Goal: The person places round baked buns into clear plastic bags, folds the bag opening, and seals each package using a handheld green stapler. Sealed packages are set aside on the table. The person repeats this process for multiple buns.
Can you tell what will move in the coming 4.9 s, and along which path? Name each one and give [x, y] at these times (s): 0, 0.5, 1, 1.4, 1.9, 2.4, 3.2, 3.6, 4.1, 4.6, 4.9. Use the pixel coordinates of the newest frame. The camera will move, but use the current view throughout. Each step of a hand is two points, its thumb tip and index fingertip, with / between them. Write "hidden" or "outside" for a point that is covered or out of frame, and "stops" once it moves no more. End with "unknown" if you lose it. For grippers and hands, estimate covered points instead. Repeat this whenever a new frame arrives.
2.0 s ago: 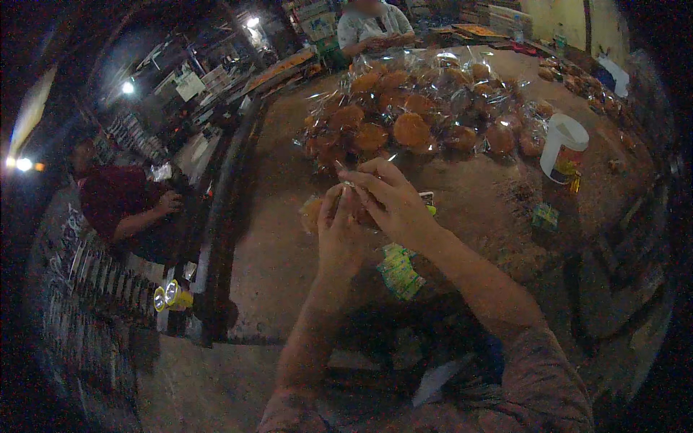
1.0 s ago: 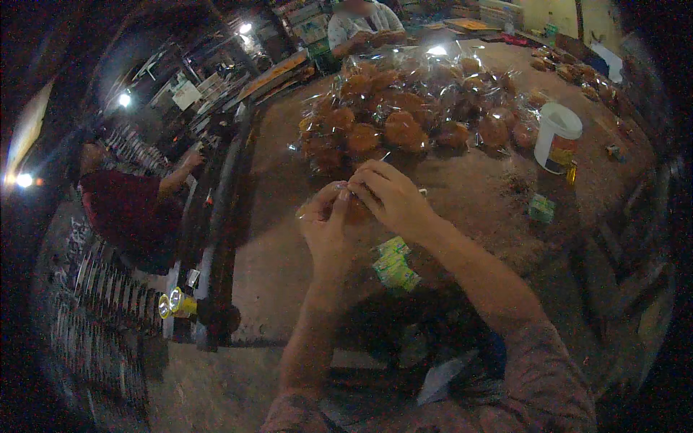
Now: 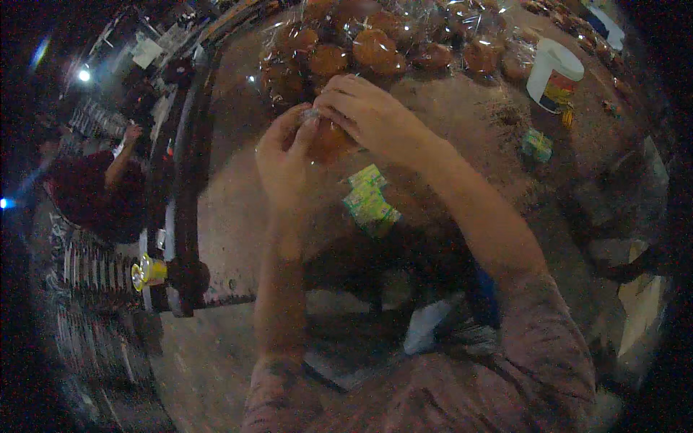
round bun in clear plastic bag: [328, 139] [312, 138] [318, 140] [319, 140] [323, 146] [332, 145] [324, 144] [328, 143] [344, 150] [355, 148] [361, 149]
green and white stapler: [400, 123] [400, 123] [400, 123] [400, 123] hidden hidden [375, 130] [373, 78] [371, 92] [394, 67] [378, 93]
green paper label: hidden hidden hidden [393, 214] [309, 121] [318, 124] [313, 119] [325, 118] [335, 120] [345, 121] [355, 125]
left hand: [315, 126]/[313, 119] [298, 123]/[298, 117] [305, 121]/[306, 116] [305, 121]/[307, 117] [311, 125]/[313, 119] [316, 129]/[316, 120] [303, 131]/[305, 129] [320, 133]/[313, 126] [347, 141]/[343, 131] [342, 133]/[339, 130] [352, 138]/[347, 130]
right hand: [330, 121]/[322, 109] [390, 213]/[372, 191] [411, 228]/[395, 221] [407, 214]/[397, 208] [318, 121]/[317, 106] [326, 126]/[324, 114] [367, 114]/[362, 91] [345, 72]/[359, 54] [325, 86]/[336, 90] [362, 53]/[375, 62] [379, 55]/[360, 68]

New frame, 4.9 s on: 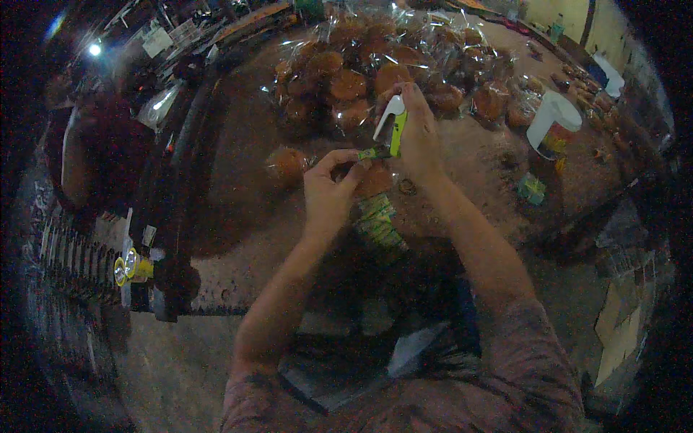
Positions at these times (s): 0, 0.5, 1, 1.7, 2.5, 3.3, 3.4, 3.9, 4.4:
round bun in clear plastic bag: [374, 178] [381, 181] [385, 210] [379, 236] [355, 174] [343, 165] [352, 168] [355, 161] [357, 155]
green and white stapler: [393, 126] [409, 121] [398, 142] [398, 170] [385, 142] [546, 169] [496, 103] [428, 67] [364, 46]
green paper label: [371, 154] [375, 156] [385, 183] [387, 206] [347, 144] [340, 140] [354, 142] [350, 134] [347, 126]
small green-blue box: [531, 189] [531, 189] [531, 189] [531, 189] [531, 189] [518, 160] [452, 96] [229, 154] [198, 160]
left hand: [367, 165]/[363, 157] [363, 162]/[362, 153] [361, 174]/[370, 165] [370, 188]/[379, 184] [340, 150]/[342, 147] [327, 153]/[324, 142] [341, 148]/[339, 143] [381, 160]/[379, 154] [347, 136]/[350, 136]
right hand: [408, 91]/[386, 99] [428, 84]/[408, 92] [406, 91]/[388, 111] [392, 129]/[364, 147] [363, 152]/[366, 143] [521, 174]/[527, 148] [461, 119]/[468, 89] [237, 155]/[236, 138] [351, 85]/[360, 61]

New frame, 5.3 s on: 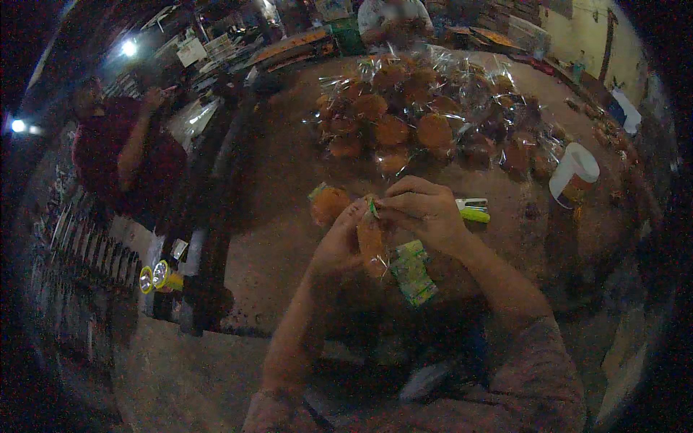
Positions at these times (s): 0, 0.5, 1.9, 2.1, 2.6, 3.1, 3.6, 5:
round bun in clear plastic bag: [371, 240] [373, 242] [377, 219] [379, 213] [382, 220] [383, 226] [395, 225] [395, 225]
green paper label: [372, 207] [378, 211] [372, 190] [373, 190] [376, 191] [380, 201] hidden [390, 201]
left hand: [380, 233]/[379, 201] [387, 237]/[389, 204] [362, 199]/[365, 196] [362, 194]/[360, 193] [373, 197]/[370, 201] [386, 206]/[379, 210] [396, 209]/[389, 210] [390, 205]/[383, 205]
right hand: [388, 219]/[381, 203] [389, 223]/[387, 205] [415, 183]/[423, 171] [402, 195]/[408, 182] [396, 210]/[389, 193] [400, 214]/[393, 198] [410, 217]/[405, 198] [405, 211]/[406, 197]

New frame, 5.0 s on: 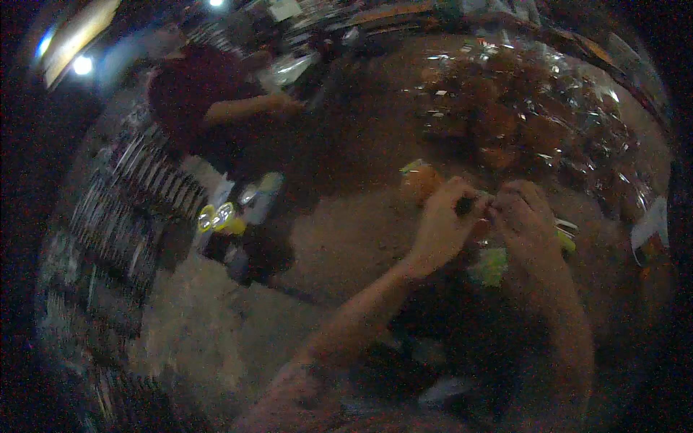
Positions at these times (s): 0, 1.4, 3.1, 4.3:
round bun in clear plastic bag: [483, 225] [494, 222] [478, 213] [474, 199]
green and white stapler: [565, 235] [565, 235] [565, 235] [545, 188]
green paper label: [485, 197] [498, 198] [482, 182] [480, 175]
heap of bagged buns: [500, 108] [426, 110] [437, 114] [437, 114]
left hand: [484, 202]/[476, 200] [483, 192]/[479, 195] [477, 194]/[476, 188] [471, 184]/[463, 177]
right hand: [497, 212]/[502, 197] [435, 75]/[445, 59] [488, 195]/[486, 183] [544, 180]/[544, 165]

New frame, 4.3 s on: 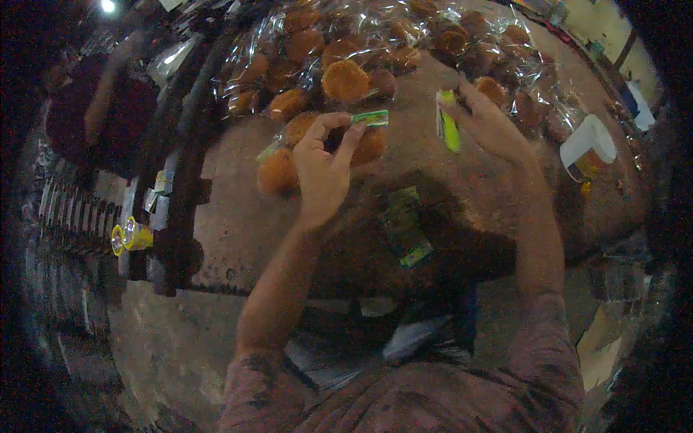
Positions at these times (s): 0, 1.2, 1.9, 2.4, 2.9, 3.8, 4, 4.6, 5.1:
round bun in clear plastic bag: [368, 144] [387, 159] [372, 169] [375, 157] [359, 152] [337, 140] stops
green and white stapler: [448, 119] [415, 97] [419, 106] [412, 122] [446, 134] [428, 101] [472, 95] [510, 92] [488, 91]
green paper label: [370, 118] [388, 129] [360, 128] [372, 127] [351, 119] [329, 112] stops
left hand: [361, 129]/[352, 123] [382, 142]/[375, 135] [341, 129]/[365, 129] [360, 128]/[364, 129] [345, 127]/[344, 127] [321, 119]/[316, 117] [323, 118]/[319, 116] [318, 118]/[315, 118] [320, 116]/[320, 115]
right hand: [448, 111]/[445, 97] [390, 73]/[407, 72] [398, 106]/[413, 101] [398, 116]/[408, 106] [368, 137]/[363, 124] [423, 100]/[432, 89] [483, 65]/[471, 71] [543, 67]/[512, 72] [513, 53]/[488, 66]

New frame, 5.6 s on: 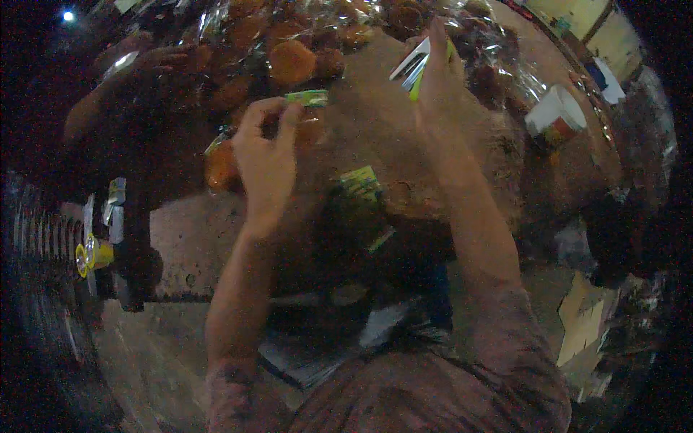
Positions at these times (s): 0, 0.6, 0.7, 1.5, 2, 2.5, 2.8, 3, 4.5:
round bun in clear plastic bag: [310, 129] [340, 146] [341, 146] hidden hidden [322, 143] [323, 145] [321, 145] [316, 143]
green and white stapler: [417, 66] [380, 85] [380, 85] [358, 85] [354, 83] [344, 82] [349, 98] [344, 103] [349, 97]
green paper label: [306, 99] hidden hidden hidden hidden hidden [314, 113] [312, 113] [299, 113]
left hand: [295, 108]/[287, 106] [338, 134]/[335, 119] [339, 137]/[335, 124] [314, 135]/[312, 125] [316, 127]/[312, 120] [312, 126]/[306, 122] [306, 122]/[299, 118] [302, 122]/[297, 118] [298, 123]/[302, 122]
right hand: [430, 28]/[412, 40] [368, 54]/[358, 68] [351, 60]/[353, 71] [310, 82]/[323, 81] [309, 80]/[320, 77] [311, 90]/[322, 78] [324, 117]/[335, 98] [324, 121]/[330, 100] [317, 114]/[324, 96]

